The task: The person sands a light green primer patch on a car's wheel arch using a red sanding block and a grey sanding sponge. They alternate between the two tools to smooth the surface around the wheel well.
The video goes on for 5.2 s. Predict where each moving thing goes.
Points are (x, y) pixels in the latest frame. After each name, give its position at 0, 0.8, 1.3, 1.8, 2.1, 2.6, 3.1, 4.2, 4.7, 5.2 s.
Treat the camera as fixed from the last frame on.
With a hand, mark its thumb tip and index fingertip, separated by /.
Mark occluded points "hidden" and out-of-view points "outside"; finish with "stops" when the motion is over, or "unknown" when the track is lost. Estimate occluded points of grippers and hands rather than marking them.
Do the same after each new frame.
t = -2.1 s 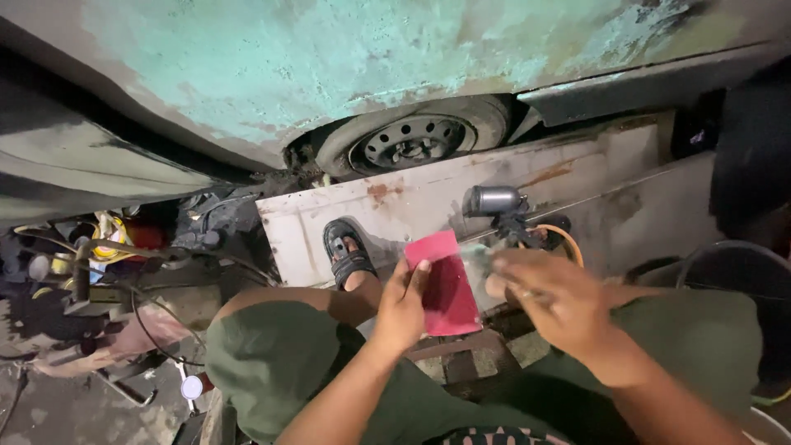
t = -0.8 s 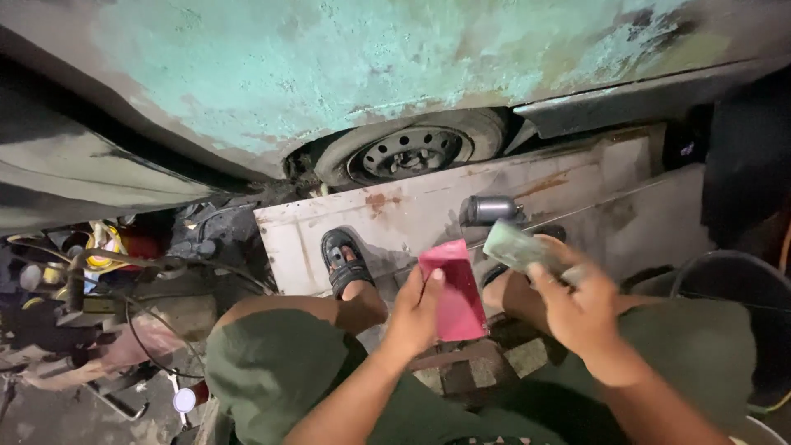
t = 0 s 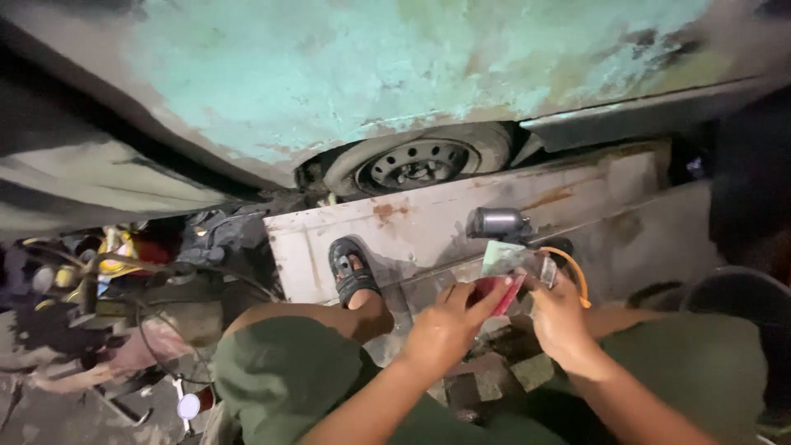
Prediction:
red plastic spreader: (497, 294) (371, 229) (353, 132) (345, 136) (285, 101) (331, 231) (324, 225) (329, 223) (339, 216) (342, 216)
grey metal putty scraper: (513, 265) (497, 307) (492, 300) (503, 302) (487, 290) (358, 145) (351, 157) (387, 153) (351, 114) (342, 123)
left hand: (464, 308)/(501, 280) (346, 232)/(350, 215) (332, 135)/(321, 137) (328, 144)/(321, 143) (264, 127)/(257, 109) (318, 239)/(311, 234) (310, 234)/(303, 231) (316, 231)/(311, 225) (326, 226)/(318, 221) (327, 225)/(318, 221)
right hand: (522, 273)/(516, 264) (510, 313)/(489, 304) (489, 314)/(483, 297) (514, 310)/(514, 308) (501, 291)/(500, 300) (368, 139)/(394, 148) (354, 141)/(381, 145) (391, 162)/(411, 184) (369, 126)/(366, 118) (364, 133)/(359, 131)

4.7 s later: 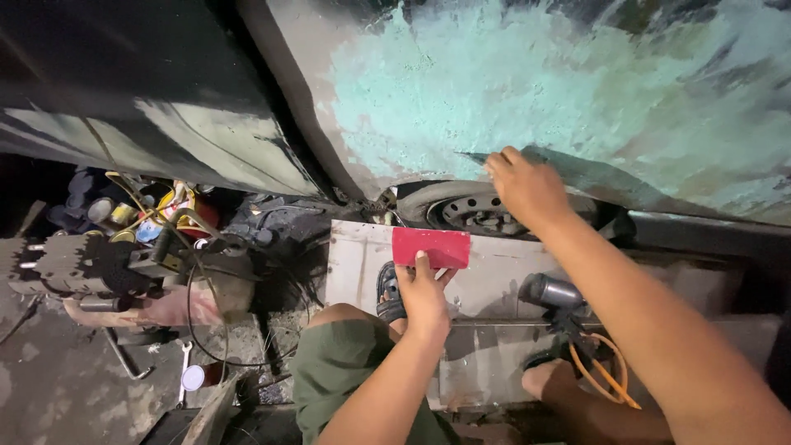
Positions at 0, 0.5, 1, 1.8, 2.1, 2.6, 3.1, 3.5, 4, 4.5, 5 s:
red plastic spreader: (431, 247) (436, 248) (430, 250) (499, 275) (533, 302) (520, 325) (523, 338) (512, 310) (577, 351) (539, 353) (520, 323)
grey metal putty scraper: (478, 158) (469, 164) (466, 183) (557, 274) (568, 294) (604, 315) (572, 362) (597, 355) (597, 339) (619, 351) (584, 359)
left hand: (420, 254)/(407, 245) (423, 253)/(408, 246) (418, 256)/(404, 248) (488, 288)/(491, 277) (522, 319)/(535, 293) (513, 328)/(507, 306) (515, 322)/(525, 310) (500, 314)/(495, 294) (545, 366)/(579, 347) (536, 346)/(529, 333) (504, 316)/(506, 305)
right hand: (494, 174)/(491, 165) (488, 179)/(482, 176) (491, 191)/(482, 188) (571, 277)/(575, 268) (584, 292)/(584, 289) (622, 318)/(623, 327) (604, 391)/(572, 377) (609, 375)/(601, 361) (603, 348)/(599, 354) (639, 369)/(628, 352) (605, 387)/(595, 367)

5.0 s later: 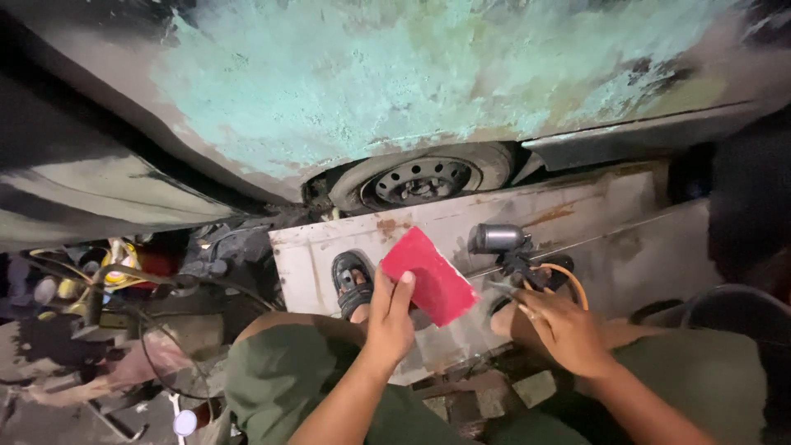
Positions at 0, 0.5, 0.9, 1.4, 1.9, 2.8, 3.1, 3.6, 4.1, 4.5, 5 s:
red plastic spreader: (429, 276) (475, 275) (451, 294) (419, 256) (472, 269) (436, 260) (484, 275) (470, 303) (453, 273) (507, 284) (492, 294)
grey metal putty scraper: (509, 290) (504, 275) (515, 257) (513, 284) (502, 271) (530, 287) (506, 276) (549, 257) (531, 305) (532, 275) (570, 247)
left hand: (409, 274)/(415, 263) (458, 300)/(469, 268) (445, 286)/(440, 270) (415, 264)/(408, 240) (456, 288)/(472, 260) (425, 261)/(417, 244) (455, 301)/(478, 272) (461, 296)/(454, 303) (436, 271)/(438, 261) (475, 307)/(509, 273) (484, 291)/(478, 293)
right hand: (531, 311)/(521, 295) (517, 269)/(519, 286) (524, 268)/(524, 271) (514, 296)/(517, 293) (521, 266)/(516, 270) (522, 287)/(525, 283) (516, 274)/(511, 276) (570, 278)/(564, 269) (538, 315)/(530, 309) (544, 271)/(537, 272) (590, 260)/(586, 251)

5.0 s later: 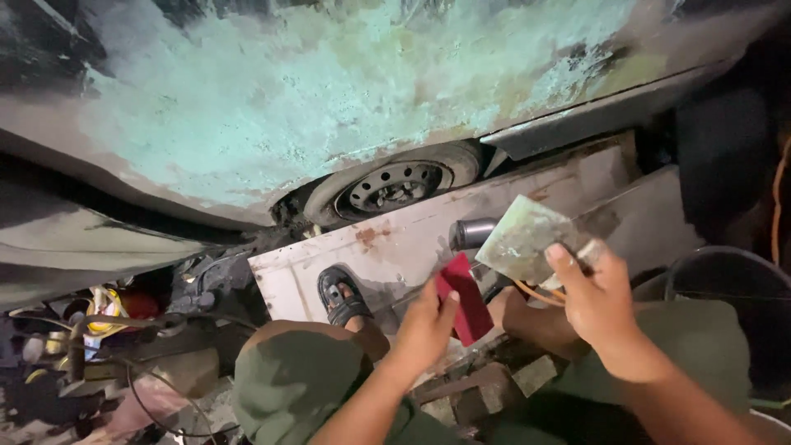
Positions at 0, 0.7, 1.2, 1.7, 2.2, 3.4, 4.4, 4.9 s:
red plastic spreader: (463, 298) (453, 271) (464, 291) (411, 242) (416, 228) (557, 81) (487, 232) (569, 76)
grey metal putty scraper: (529, 242) (525, 279) (567, 201) (571, 136) (604, 81) (609, 219) (650, 55) (606, 207)
left hand: (455, 296)/(451, 298) (450, 288)/(446, 259) (464, 299)/(464, 274) (395, 242)/(390, 232) (400, 229)/(395, 218) (543, 84)/(532, 89) (479, 231)/(476, 230) (552, 84)/(557, 86)
right hand: (548, 253)/(545, 243) (539, 292)/(541, 287) (593, 205)/(592, 198) (580, 139)/(573, 143) (606, 93)/(606, 89) (620, 225)/(616, 224) (648, 79)/(644, 67) (614, 220)/(609, 216)

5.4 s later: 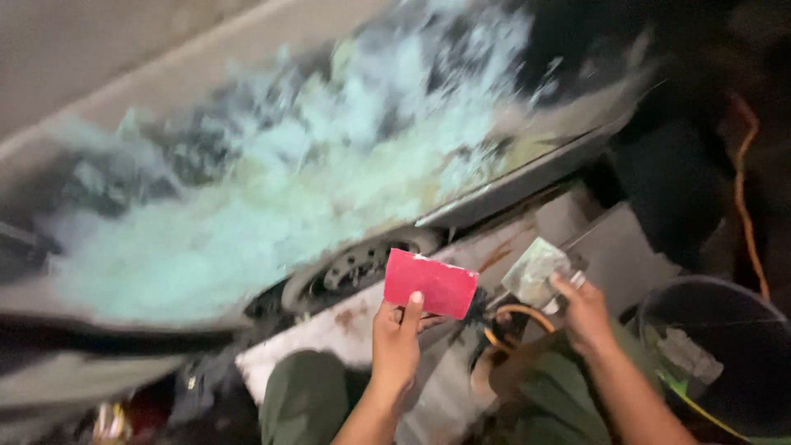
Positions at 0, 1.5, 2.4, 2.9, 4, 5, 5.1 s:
red plastic spreader: (430, 284) (393, 375) (368, 384) (356, 404) (365, 386) (383, 390) (379, 401)
grey metal putty scraper: (539, 273) (458, 346) (469, 369) (442, 358) (478, 400) (455, 371) (449, 367)
left hand: (417, 292)/(428, 283) (387, 395)/(401, 394) (337, 412)/(364, 389) (341, 421)/(358, 406) (368, 396)/(369, 376) (375, 405)/(367, 386) (378, 400)/(375, 386)
right hand: (550, 278)/(549, 270) (466, 332)/(471, 324) (472, 346)/(474, 328) (443, 345)/(447, 320) (472, 381)/(477, 355) (460, 369)/(465, 348) (460, 376)/(456, 345)

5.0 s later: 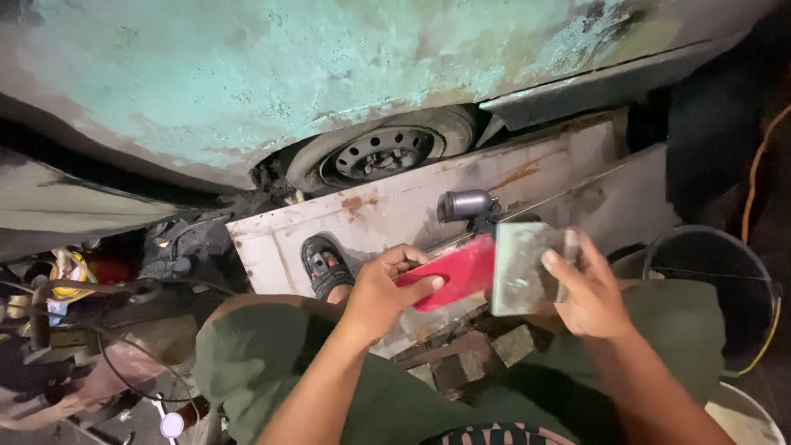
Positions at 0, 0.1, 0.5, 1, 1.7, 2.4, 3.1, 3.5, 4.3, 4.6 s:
red plastic spreader: (450, 273) (442, 284) (448, 266) (457, 265) (458, 290) (467, 281) (459, 296) (453, 270) (446, 263) (446, 255)
grey metal putty scraper: (528, 268) (511, 265) (516, 258) (542, 247) (512, 261) (531, 243) (509, 263) (519, 264) (511, 280) (484, 314)
left hand: (441, 285)/(429, 266) (444, 282)/(436, 269) (450, 268)/(460, 270) (449, 285)/(450, 293) (469, 299)/(446, 336) (466, 298)/(448, 324) (472, 316)/(456, 307) (419, 285)/(455, 251) (417, 271)/(448, 243) (391, 275)/(444, 243)
right hand: (535, 266)/(544, 247) (521, 275)/(526, 244) (528, 284)/(526, 252) (557, 249)/(576, 232) (527, 255)/(543, 234) (545, 236)/(564, 216) (523, 258)/(541, 233) (526, 259)/(545, 230) (521, 278)/(536, 256) (489, 311)/(500, 291)

